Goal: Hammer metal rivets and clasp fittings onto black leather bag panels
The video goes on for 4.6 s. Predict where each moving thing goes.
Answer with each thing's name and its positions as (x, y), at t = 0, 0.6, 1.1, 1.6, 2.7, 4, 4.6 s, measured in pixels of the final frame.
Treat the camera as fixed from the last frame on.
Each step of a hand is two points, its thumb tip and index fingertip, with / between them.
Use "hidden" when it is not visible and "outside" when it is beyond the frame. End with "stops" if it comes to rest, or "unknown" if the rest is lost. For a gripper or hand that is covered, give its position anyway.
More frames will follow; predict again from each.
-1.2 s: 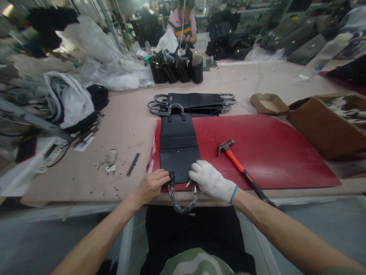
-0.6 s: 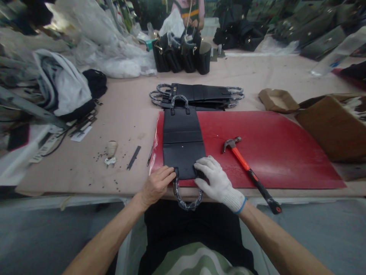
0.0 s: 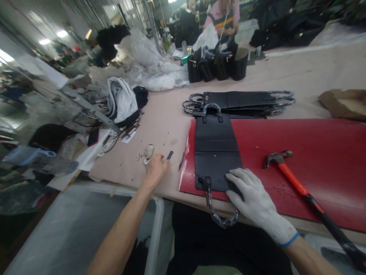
claw hammer with orange and black handle: (305, 195) (305, 195) (305, 195) (305, 195) (305, 195) outside (298, 197)
flat dark metal pronged punch: (168, 160) (165, 155) (208, 172) (209, 174) (218, 179) stops
left hand: (168, 161)/(166, 159) (171, 158)/(167, 157) (211, 176)/(209, 172) (211, 178)/(211, 175) (216, 181)/(219, 179) stops
right hand: (231, 189)/(227, 177) (231, 191)/(227, 179) (230, 190)/(227, 179) (230, 191)/(227, 179) (270, 186)/(269, 175) (327, 207)/(304, 194) (284, 188)/(285, 181)

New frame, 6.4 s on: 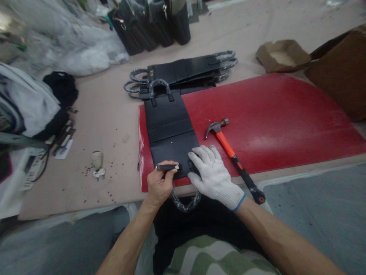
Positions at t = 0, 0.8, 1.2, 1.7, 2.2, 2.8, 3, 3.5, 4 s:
claw hammer with orange and black handle: (233, 157) (240, 163) (251, 155) (306, 185) (252, 158) (242, 153) stops
flat dark metal pronged punch: (168, 167) (177, 163) (178, 163) (178, 161) (178, 163) (159, 156) (130, 151) (122, 153) hidden
thin round steel punch: (138, 161) (138, 161) (138, 161) (138, 161) (138, 161) (138, 161) (138, 161) (138, 161) (128, 150)
left hand: (173, 167)/(175, 165) (178, 166)/(181, 163) (179, 166)/(182, 164) (179, 165)/(183, 163) (179, 166)/(182, 163) (167, 158)/(166, 156) (139, 150)/(138, 147) (134, 155)/(135, 155) (133, 155)/(131, 158)
right hand: (191, 173)/(189, 155) (233, 161)/(237, 149) (243, 150)/(239, 156) (270, 204)/(248, 195) (246, 159)/(249, 163) (191, 169)/(185, 155) stops

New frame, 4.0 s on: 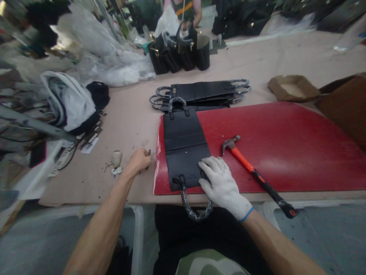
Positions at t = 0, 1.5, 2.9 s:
claw hammer with orange and black handle: (253, 170) (253, 171) (255, 190)
thin round steel punch: (148, 154) (192, 175) (193, 176)
left hand: (150, 159)/(148, 161) (191, 176)/(196, 176) (193, 176)/(198, 177)
right hand: (203, 179)/(200, 165) (241, 171)/(245, 160) (247, 191)/(250, 196)

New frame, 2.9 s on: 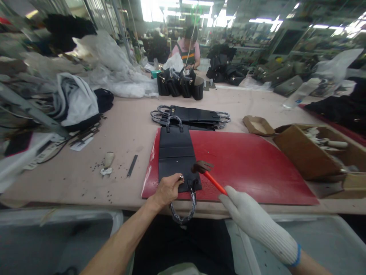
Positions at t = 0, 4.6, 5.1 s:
claw hammer with orange and black handle: (229, 197) (235, 176) (235, 176)
left hand: (180, 180)/(184, 182) (175, 122)/(176, 119) (167, 118)/(171, 114)

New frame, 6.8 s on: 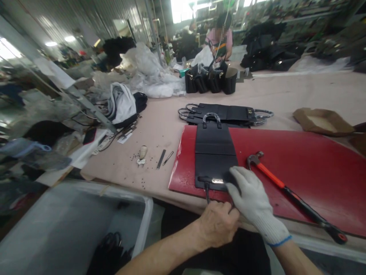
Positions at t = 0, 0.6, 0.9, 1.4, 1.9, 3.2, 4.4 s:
thick punch wrapped in white tape: (142, 155) (142, 155) (142, 155) (142, 153) hidden (190, 172) (195, 170)
left hand: (238, 225)/(234, 218) (161, 160)/(155, 160) (161, 161)/(158, 162) (145, 152)/(141, 154) unknown
right hand: (231, 181)/(231, 170) (220, 188)/(218, 175) (220, 187)/(219, 175) (219, 184)/(219, 173) (218, 187)/(218, 174) (217, 187)/(218, 174) (222, 187)/(222, 175)

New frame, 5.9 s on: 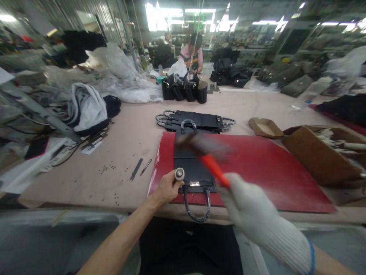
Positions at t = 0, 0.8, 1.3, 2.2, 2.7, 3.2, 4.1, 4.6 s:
claw hammer with orange and black handle: (229, 186) (241, 186) (241, 186) (241, 186) (241, 186) (241, 186) (241, 186) (242, 189)
thick punch wrapped in white tape: (180, 176) (176, 178) (168, 178) (193, 176) (197, 176) (199, 176) (201, 176) (204, 176)
left hand: (181, 181)/(182, 181) (180, 183)/(181, 177) (176, 181)/(177, 177) (202, 178)/(199, 176) (206, 179)/(204, 177) (209, 180)/(205, 178) (208, 181)/(207, 176) (209, 181)/(210, 176)
right hand: (228, 188)/(225, 189) (212, 189)/(212, 179) (213, 192)/(212, 179) (214, 190)/(213, 181) (214, 190)/(214, 180) (214, 191)/(214, 180) (250, 218)/(251, 208) (248, 199)/(246, 189)

